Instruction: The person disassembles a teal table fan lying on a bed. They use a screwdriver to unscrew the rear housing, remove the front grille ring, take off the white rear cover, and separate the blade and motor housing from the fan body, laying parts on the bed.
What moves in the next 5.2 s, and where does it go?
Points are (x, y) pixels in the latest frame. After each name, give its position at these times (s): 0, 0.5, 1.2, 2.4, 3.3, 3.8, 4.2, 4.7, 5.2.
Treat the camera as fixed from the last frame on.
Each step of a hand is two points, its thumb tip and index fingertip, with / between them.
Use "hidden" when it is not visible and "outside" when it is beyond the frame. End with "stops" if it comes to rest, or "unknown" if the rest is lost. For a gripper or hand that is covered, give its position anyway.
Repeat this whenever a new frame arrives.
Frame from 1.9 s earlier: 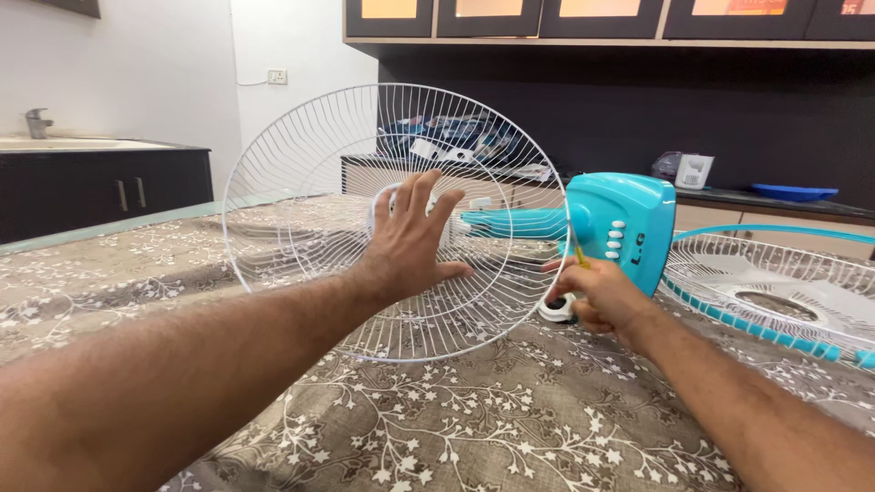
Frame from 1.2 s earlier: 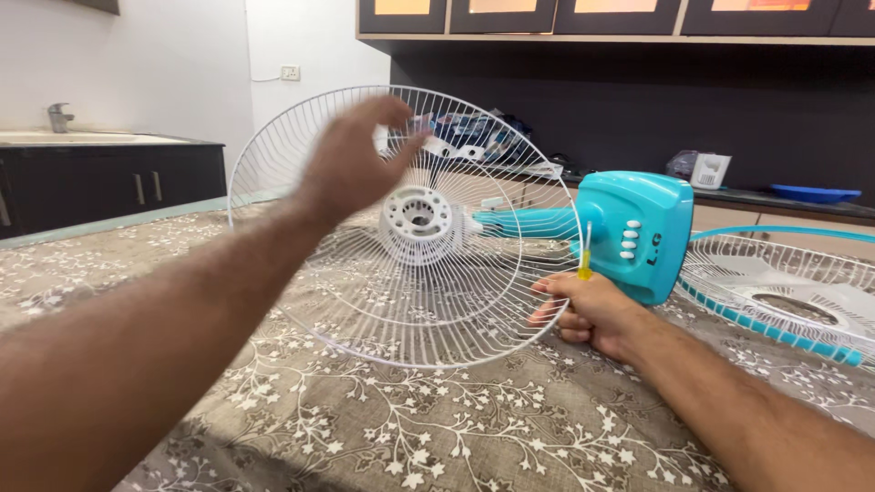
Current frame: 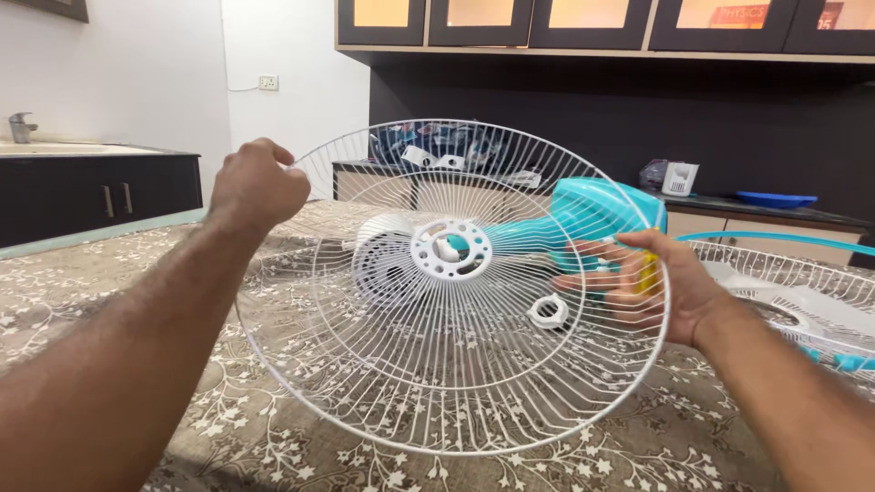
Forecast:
white wire fan grille: (451, 260) (610, 199) outside (764, 273) stops
yellow-handled screwdriver: (651, 260) outside hidden outside (479, 286) (474, 275) (480, 271) (458, 259) (448, 269)
left hand: (295, 177)/(285, 163) (411, 129)/(409, 129) (477, 194)/(483, 194) (494, 209)/(498, 209) (368, 266)/(358, 238) (381, 266)/(371, 240) (395, 265)/(382, 236) (420, 282)/(406, 231) (417, 284)/(403, 226)
right hand: (622, 238)/(576, 248) (821, 235)/(762, 240) outside/(844, 315) (858, 240)/(868, 279) (479, 305)/(471, 305) (468, 273)/(454, 282) (473, 267)/(456, 275) (463, 263)/(471, 272) (455, 269)/(461, 285)

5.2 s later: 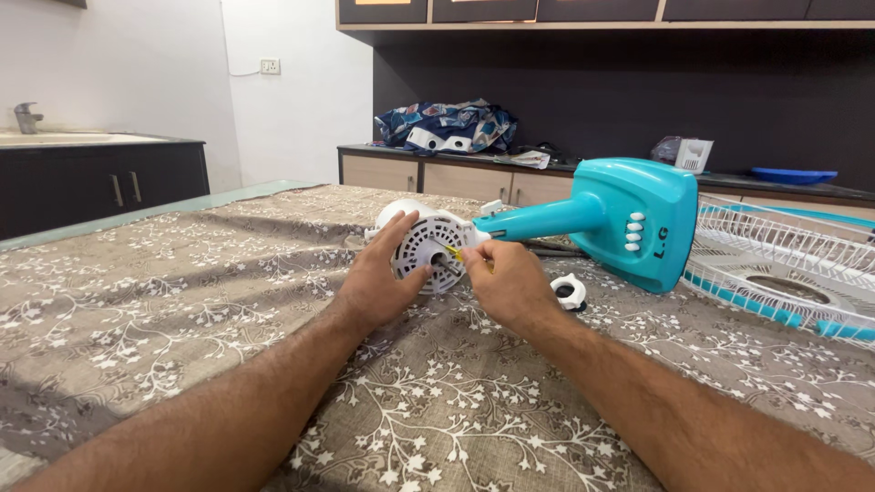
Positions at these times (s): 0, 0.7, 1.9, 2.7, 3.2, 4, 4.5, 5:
left hand: (426, 270)/(411, 211) (433, 272)/(415, 211) (413, 265)/(430, 211) stops
right hand: (465, 254)/(471, 270) (469, 254)/(480, 281) (464, 240)/(489, 273) (460, 238)/(468, 278) (450, 256)/(474, 266) (449, 251)/(473, 256) (450, 242)/(473, 274) (445, 254)/(468, 265)

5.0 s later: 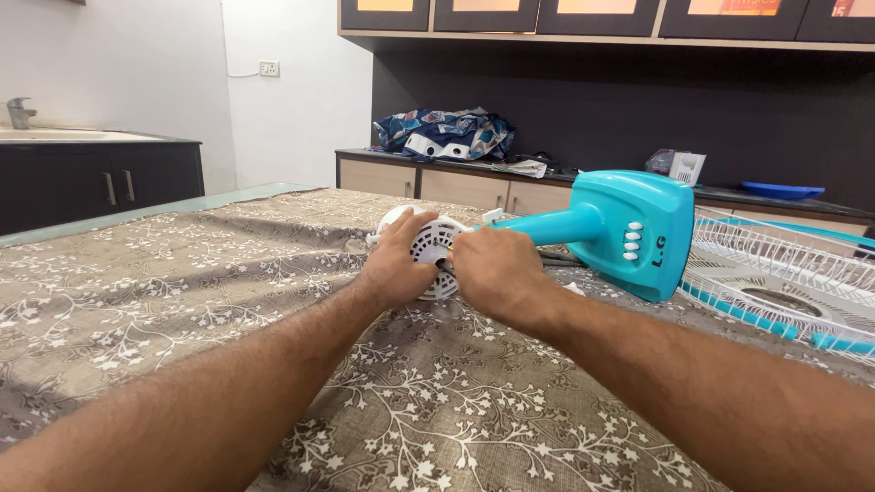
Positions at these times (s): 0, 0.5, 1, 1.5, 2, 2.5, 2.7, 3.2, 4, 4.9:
yellow-handled screwdriver: (450, 250) (454, 249) (450, 245) (453, 248) (453, 247) (456, 252) (461, 253) (453, 251) (450, 249) (508, 278)
left hand: (428, 271)/(432, 215) (427, 273)/(432, 215) (423, 274)/(432, 215) (425, 273)/(433, 213) (426, 275)/(432, 214) (430, 272)/(435, 214) (432, 274)/(435, 215) (437, 272)/(435, 215) (431, 269)/(435, 212) (419, 235)/(401, 228)
right hand: (450, 260)/(472, 271) (450, 254)/(476, 263) (448, 245)/(475, 263) (453, 245)/(479, 266) (454, 249)/(483, 269) (459, 260)/(487, 268) (458, 244)/(479, 269) (456, 251)/(480, 269) (451, 251)/(470, 258) (512, 248)/(498, 267)

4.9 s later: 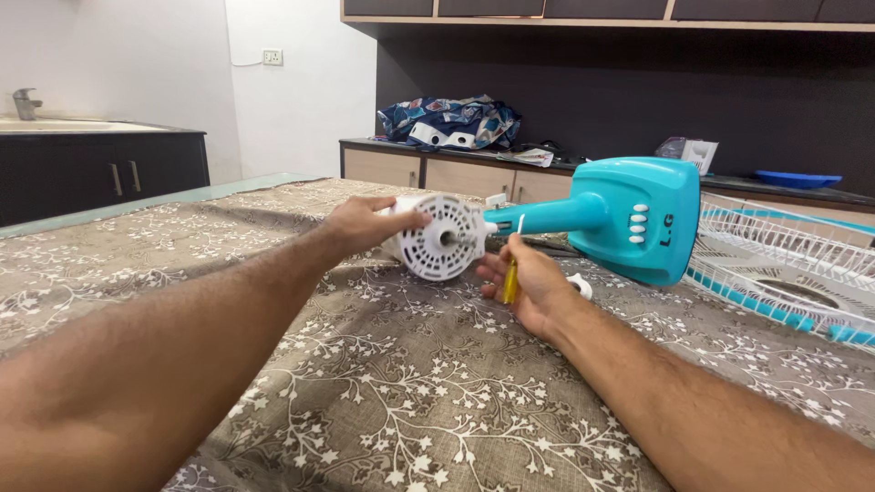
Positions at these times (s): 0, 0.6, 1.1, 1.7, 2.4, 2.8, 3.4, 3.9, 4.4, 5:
yellow-handled screwdriver: (513, 265) (538, 228) (533, 245) (512, 227) (498, 265) stops
left hand: (422, 221)/(404, 214) (431, 174)/(404, 200) (439, 197)/(402, 233) (444, 238)/(397, 215) (464, 220)/(445, 209) stops
right hand: (516, 234)/(502, 254) (550, 187)/(530, 214) (540, 211)/(526, 232) (516, 228)/(508, 256) (506, 269)/(509, 295) (506, 265)/(507, 295) (503, 261)/(510, 303) (501, 262)/(517, 288) (500, 264)/(519, 281) (500, 259)/(523, 288)

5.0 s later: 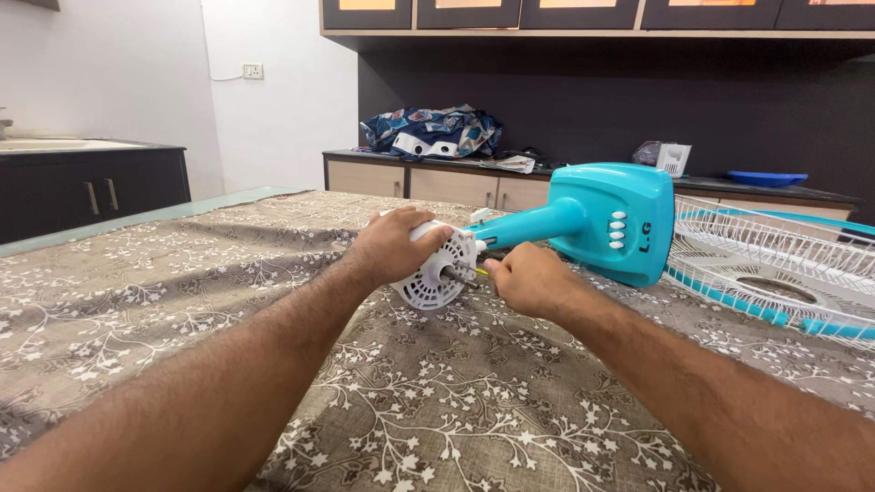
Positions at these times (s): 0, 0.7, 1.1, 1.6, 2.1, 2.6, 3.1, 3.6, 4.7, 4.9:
right hand: (483, 267)/(507, 295) (484, 264)/(501, 292) (483, 274)/(498, 286) (488, 277)/(493, 278) (487, 274)/(485, 276) (490, 276)/(489, 277) (487, 284)/(489, 286) (488, 283)/(491, 297) (489, 274)/(497, 296) (492, 269)/(497, 301)

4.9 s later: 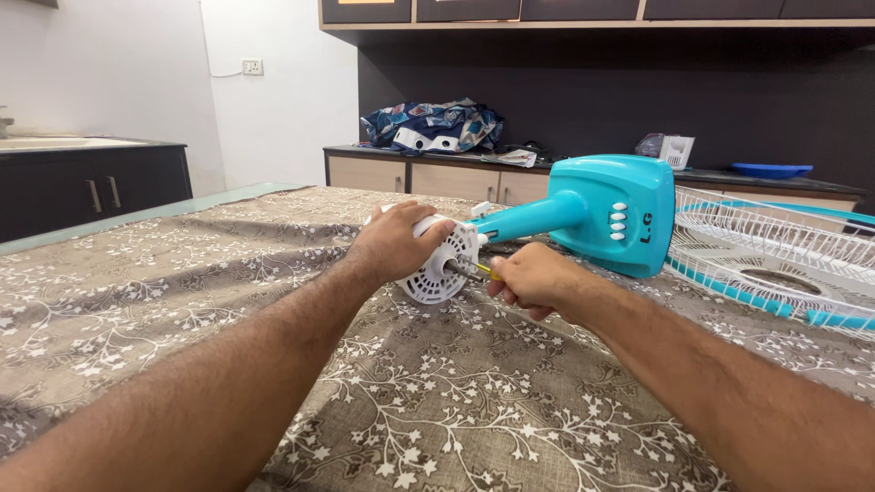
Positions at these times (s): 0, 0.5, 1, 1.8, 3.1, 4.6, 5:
left hand: (448, 223)/(433, 219) (447, 224)/(432, 220) (449, 224)/(432, 218) (451, 216)/(439, 233) (431, 208)/(425, 228) (440, 247)/(431, 230) (439, 246)/(431, 224)
right hand: (493, 263)/(499, 295) (480, 272)/(497, 287) (482, 260)/(497, 296) (478, 272)/(500, 295) (483, 249)/(496, 294) (490, 268)/(499, 275) (490, 271)/(496, 277)

